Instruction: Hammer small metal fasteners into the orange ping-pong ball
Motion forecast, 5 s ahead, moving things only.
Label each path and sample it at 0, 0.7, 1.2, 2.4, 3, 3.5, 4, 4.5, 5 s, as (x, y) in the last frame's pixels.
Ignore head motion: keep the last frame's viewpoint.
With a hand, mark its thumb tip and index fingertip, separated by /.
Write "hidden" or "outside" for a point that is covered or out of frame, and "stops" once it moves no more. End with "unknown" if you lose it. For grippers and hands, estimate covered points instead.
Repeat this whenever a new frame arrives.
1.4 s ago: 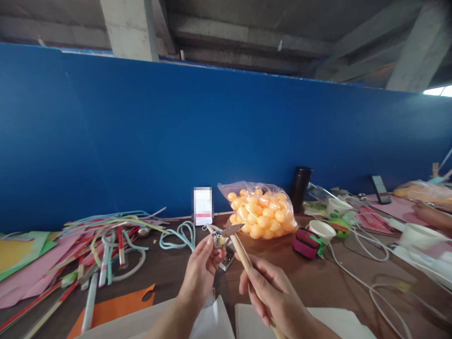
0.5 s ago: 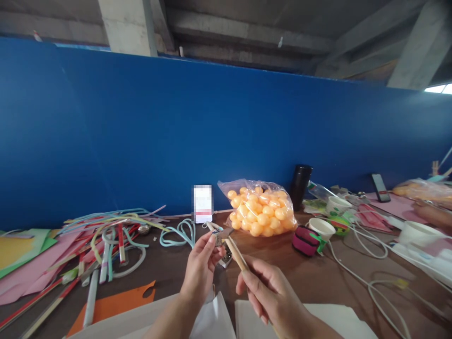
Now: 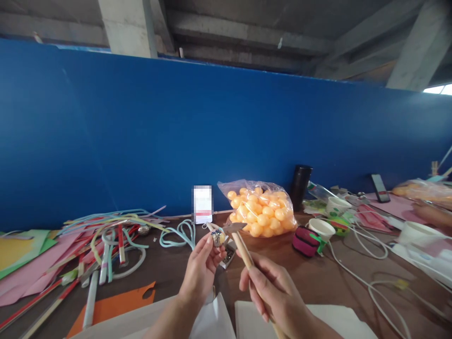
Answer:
small wooden-handled hammer: (248, 263) (245, 265) (244, 265) hidden (262, 256) (262, 256) hidden hidden hidden
left hand: (213, 239)/(215, 233) (213, 240)/(217, 230) (211, 238)/(216, 228) (215, 243)/(211, 231) (217, 245)/(215, 232) (216, 243)/(215, 232) (204, 235)/(208, 227) (206, 235)/(212, 229) (206, 235)/(212, 232)
right hand: (248, 265)/(243, 282) (244, 265)/(240, 282) (244, 263)/(238, 274) (231, 251)/(232, 251) (224, 257)/(225, 252) (221, 256)/(223, 252) (223, 233)/(220, 235) (218, 232)/(219, 233) (217, 234)/(217, 237)

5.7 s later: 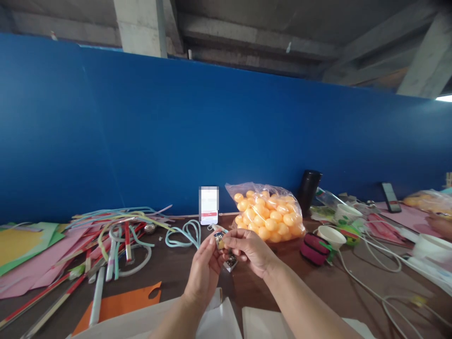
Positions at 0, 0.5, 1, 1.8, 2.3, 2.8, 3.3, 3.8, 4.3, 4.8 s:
orange ping-pong ball studded with metal tacks: (220, 241) (220, 242) (220, 242) (221, 242) (221, 243) (220, 243) (221, 241) (224, 244) (218, 244) (208, 258)
small wooden-handled hammer: hidden hidden hidden hidden hidden hidden hidden (286, 292) (297, 292) (273, 300)
left hand: (216, 239)/(220, 229) (218, 238)/(222, 232) (218, 237)/(223, 232) (218, 239)/(223, 233) (218, 239)/(223, 234) (218, 240)/(224, 233) (219, 240)/(223, 232) (220, 242)/(224, 233) (214, 237)/(217, 237) (202, 259)/(205, 245)
right hand: (225, 236)/(224, 240) (225, 237)/(225, 240) (225, 237)/(225, 240) (225, 237)/(226, 241) (225, 237)/(225, 241) (223, 240)/(226, 241) (221, 241)/(227, 242) (271, 276)/(276, 273) (283, 282)/(277, 279) (262, 297)/(250, 307)

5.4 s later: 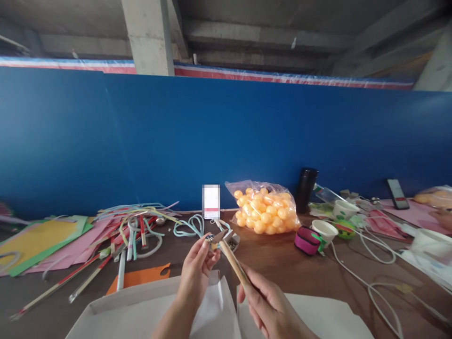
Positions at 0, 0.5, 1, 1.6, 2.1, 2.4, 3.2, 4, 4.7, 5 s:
right hand: (243, 281)/(230, 265) (245, 277)/(234, 263) (244, 281)/(232, 268) (243, 283)/(233, 277) (244, 282)/(234, 284) (248, 277)/(237, 262) (243, 288)/(232, 271) (242, 285)/(233, 267) (243, 285)/(233, 269) (243, 287)/(233, 271)

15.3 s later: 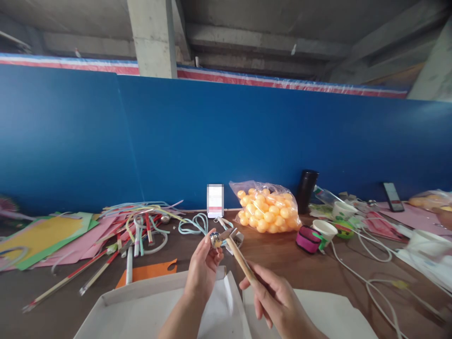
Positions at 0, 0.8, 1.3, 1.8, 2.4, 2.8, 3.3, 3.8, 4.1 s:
small wooden-handled hammer: (245, 267) (253, 266) (273, 272) (276, 289) (276, 290) (275, 291) (275, 292) (275, 292) hidden
left hand: (210, 239)/(212, 230) (208, 238)/(211, 230) (209, 239)/(212, 232) (210, 239)/(214, 232) (213, 239)/(216, 232) (213, 239)/(216, 233) (213, 239)/(216, 232) (217, 241)/(220, 233) (219, 242)/(223, 234)
right hand: (252, 276)/(240, 261) (256, 269)/(248, 256) (271, 272)/(267, 251) (260, 261)/(255, 252) (229, 242)/(230, 237) (229, 240)/(230, 235) (231, 233)/(231, 230) (239, 236)/(238, 240) (236, 242)/(236, 242)

